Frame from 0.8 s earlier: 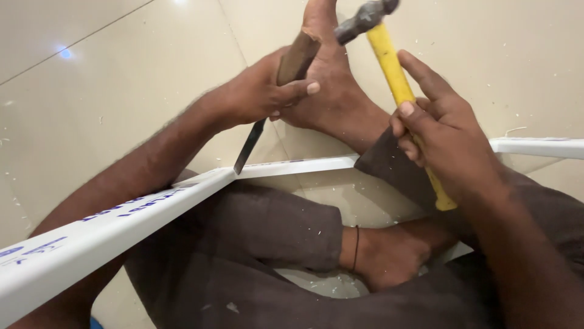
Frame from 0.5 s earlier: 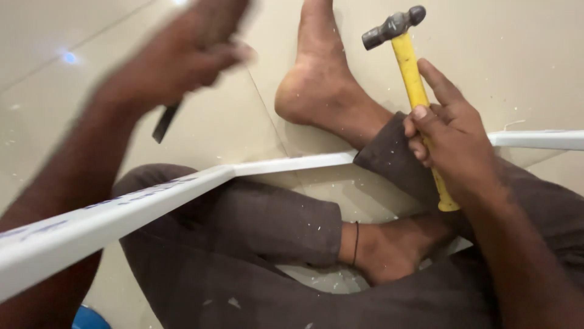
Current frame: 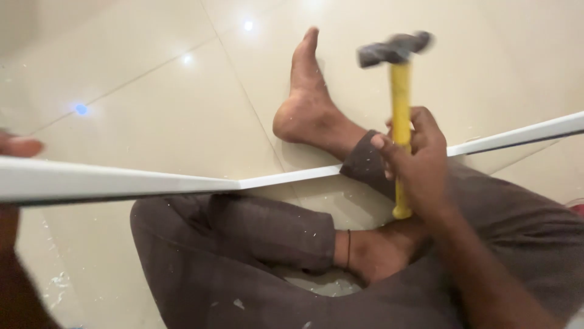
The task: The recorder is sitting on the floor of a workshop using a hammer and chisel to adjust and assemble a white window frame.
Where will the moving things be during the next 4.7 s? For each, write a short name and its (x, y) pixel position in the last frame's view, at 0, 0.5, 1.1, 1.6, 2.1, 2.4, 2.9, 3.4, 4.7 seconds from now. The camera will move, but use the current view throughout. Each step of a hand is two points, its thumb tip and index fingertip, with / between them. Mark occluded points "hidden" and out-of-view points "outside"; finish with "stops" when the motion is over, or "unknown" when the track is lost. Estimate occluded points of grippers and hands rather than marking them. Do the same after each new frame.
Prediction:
yellow-handled ball-peen hammer: (401, 119) outside outside outside hidden hidden outside (243, 72) (438, 212)
wooden-handled chisel: (141, 115) (39, 139) (146, 38) hidden hidden hidden hidden outside outside
white window frame: (240, 191) (248, 199) (218, 84) (337, 50) outside outside (383, 59) (251, 239) (259, 212)
right hand: (375, 139)/(386, 123) outside outside outside unknown

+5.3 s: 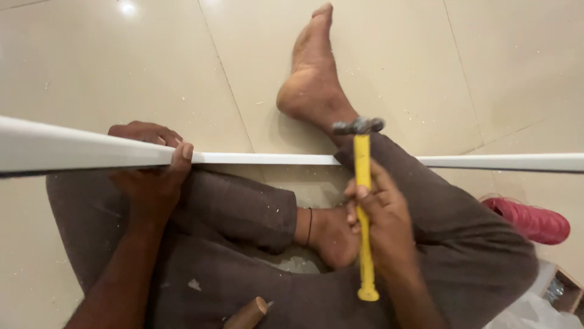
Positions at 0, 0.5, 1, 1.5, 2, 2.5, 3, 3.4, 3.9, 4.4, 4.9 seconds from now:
yellow-handled ball-peen hammer: (364, 201) (352, 200) (324, 206) (318, 179) (322, 179) (370, 157) (358, 158) (374, 154) (435, 260) (375, 201) (377, 194)
wooden-handled chisel: (246, 316) (246, 316) (246, 316) (246, 316) (241, 319) (310, 190) (264, 147) (266, 144) (258, 147) (254, 148) (251, 139)
white window frame: (260, 158) (245, 158) (232, 161) (181, 149) stops
left hand: (188, 142)/(156, 144) (190, 147)/(159, 142) (191, 151)/(157, 135) (160, 189)/(84, 158) outside/(243, 287) (344, 193)/(346, 171) (307, 134)/(322, 116) (303, 132)/(307, 121) (312, 138)/(288, 140) (309, 142)/(284, 139) (308, 127)/(282, 126)
right hand: (360, 189)/(363, 160) (346, 184)/(347, 161) (318, 187)/(315, 168) (320, 196)/(324, 169) (322, 184)/(316, 171) (358, 183)/(363, 156) (353, 175)/(356, 154) (368, 172)/(368, 154) (272, 73)/(311, 6) (356, 224)/(380, 194) (364, 219)/(387, 183)

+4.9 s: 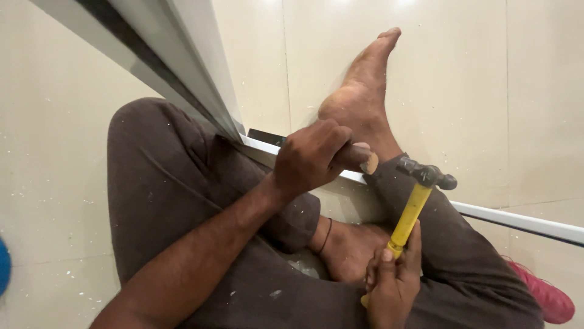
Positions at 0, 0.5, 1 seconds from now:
yellow-handled ball-peen hammer: (404, 230) (422, 229) (404, 221)
left hand: (367, 153)/(343, 145) (356, 138)/(343, 131) (358, 146)/(341, 131)
right hand: (387, 250)/(416, 222) (406, 250)/(441, 225) (393, 256)/(410, 223)

